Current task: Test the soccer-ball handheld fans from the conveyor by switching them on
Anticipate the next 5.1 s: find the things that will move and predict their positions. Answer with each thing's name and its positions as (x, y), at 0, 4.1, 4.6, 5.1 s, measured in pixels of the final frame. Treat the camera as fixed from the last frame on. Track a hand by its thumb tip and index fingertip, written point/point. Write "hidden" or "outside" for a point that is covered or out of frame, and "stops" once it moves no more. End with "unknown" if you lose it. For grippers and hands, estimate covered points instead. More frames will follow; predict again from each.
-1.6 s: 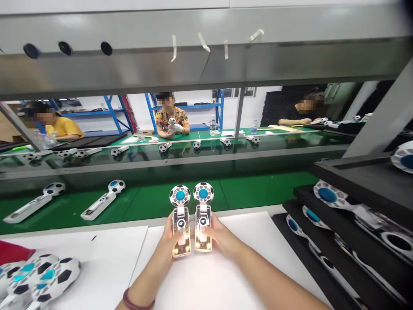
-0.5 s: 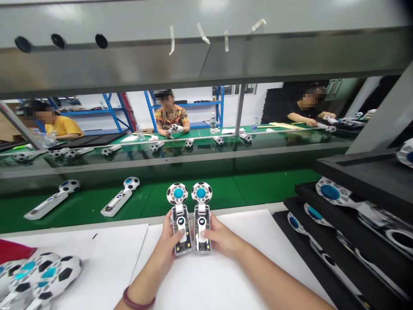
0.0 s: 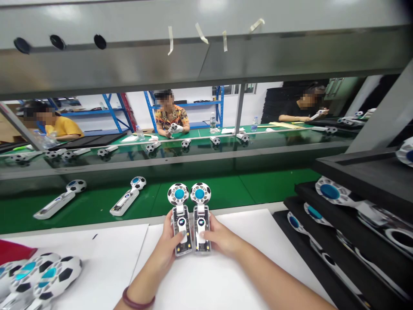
soccer-ball handheld fan: (181, 220) hidden (265, 179) (265, 179)
soccer-ball handheld fan: (128, 197) hidden (214, 195) (217, 198)
soccer-ball handheld fan: (60, 200) (60, 200) (60, 200) (135, 181)

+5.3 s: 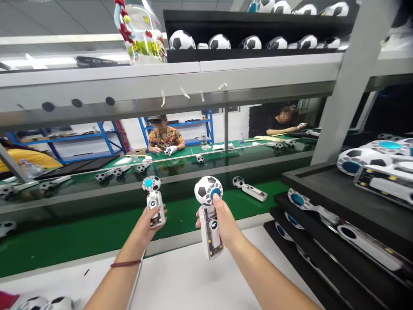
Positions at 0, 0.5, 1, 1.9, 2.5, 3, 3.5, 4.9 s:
soccer-ball handheld fan: (210, 216) (206, 241) (206, 239) (205, 243) (205, 243) (205, 243) (204, 243) (224, 202)
soccer-ball handheld fan: (154, 202) (177, 257) (181, 260) (181, 262) (183, 263) (183, 263) (182, 262) (156, 216)
left hand: (158, 207)/(159, 205) (176, 242)/(179, 239) (188, 270)/(181, 247) (188, 272)/(182, 246) (189, 280)/(185, 247) (188, 281)/(185, 248) (189, 280)/(183, 246) (157, 227)/(154, 220)
right hand: (213, 193)/(200, 202) (201, 237)/(199, 220) (201, 256)/(202, 240) (203, 257)/(202, 243) (202, 266)/(202, 239) (202, 265)/(202, 240) (202, 268)/(202, 241) (217, 204)/(223, 197)

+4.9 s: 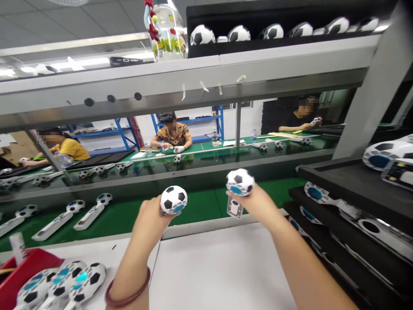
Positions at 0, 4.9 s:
soccer-ball handheld fan: (172, 203) (270, 176)
soccer-ball handheld fan: (94, 212) (151, 203)
left hand: (175, 210)/(172, 205) (152, 209)/(148, 206)

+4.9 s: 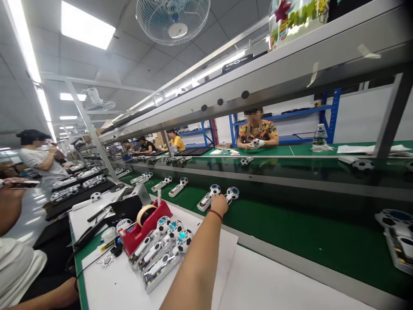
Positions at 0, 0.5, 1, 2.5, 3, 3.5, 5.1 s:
soccer-ball handheld fan: (228, 198) (223, 200) (280, 199) (329, 264) (330, 267) stops
soccer-ball handheld fan: (208, 198) (213, 196) (262, 186) (286, 245) stops
left hand: (228, 204)/(224, 200) (223, 206)/(216, 200) (278, 217)/(271, 203) (295, 253)/(286, 239) (302, 260)/(289, 242) (298, 257)/(288, 243) (302, 265)/(291, 246)

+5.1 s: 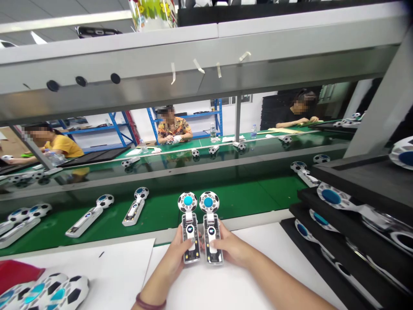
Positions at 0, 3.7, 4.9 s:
soccer-ball handheld fan: (211, 227) hidden (292, 179)
soccer-ball handheld fan: (190, 227) (248, 182) (248, 182)
soccer-ball handheld fan: (135, 207) (173, 181) (221, 204)
soccer-ball handheld fan: (90, 215) (90, 215) (170, 194)
left hand: (197, 236)/(193, 224) (167, 200)/(166, 187) (174, 202)/(173, 201)
right hand: (211, 246)/(207, 220) (249, 175)/(242, 168) (228, 182)/(217, 194)

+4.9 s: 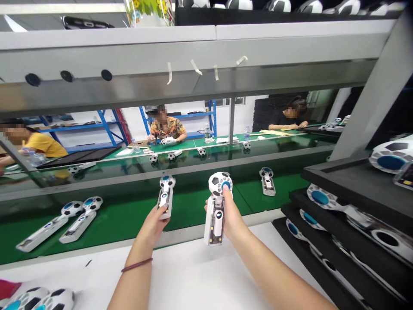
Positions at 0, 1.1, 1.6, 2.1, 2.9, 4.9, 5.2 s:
soccer-ball handheld fan: (217, 208) (211, 222) (209, 227) (209, 227) (209, 228) hidden (223, 183)
soccer-ball handheld fan: (165, 197) (186, 229) (189, 230) (190, 231) (190, 232) hidden (190, 200)
left hand: (169, 205)/(167, 204) (193, 233)/(188, 222) (197, 235)/(192, 219) (197, 235)/(191, 220) (198, 242)/(194, 225) unknown
right hand: (224, 184)/(212, 196) (207, 231)/(207, 216) (207, 239)/(203, 220) (208, 238)/(204, 220) (209, 244)/(205, 221) unknown

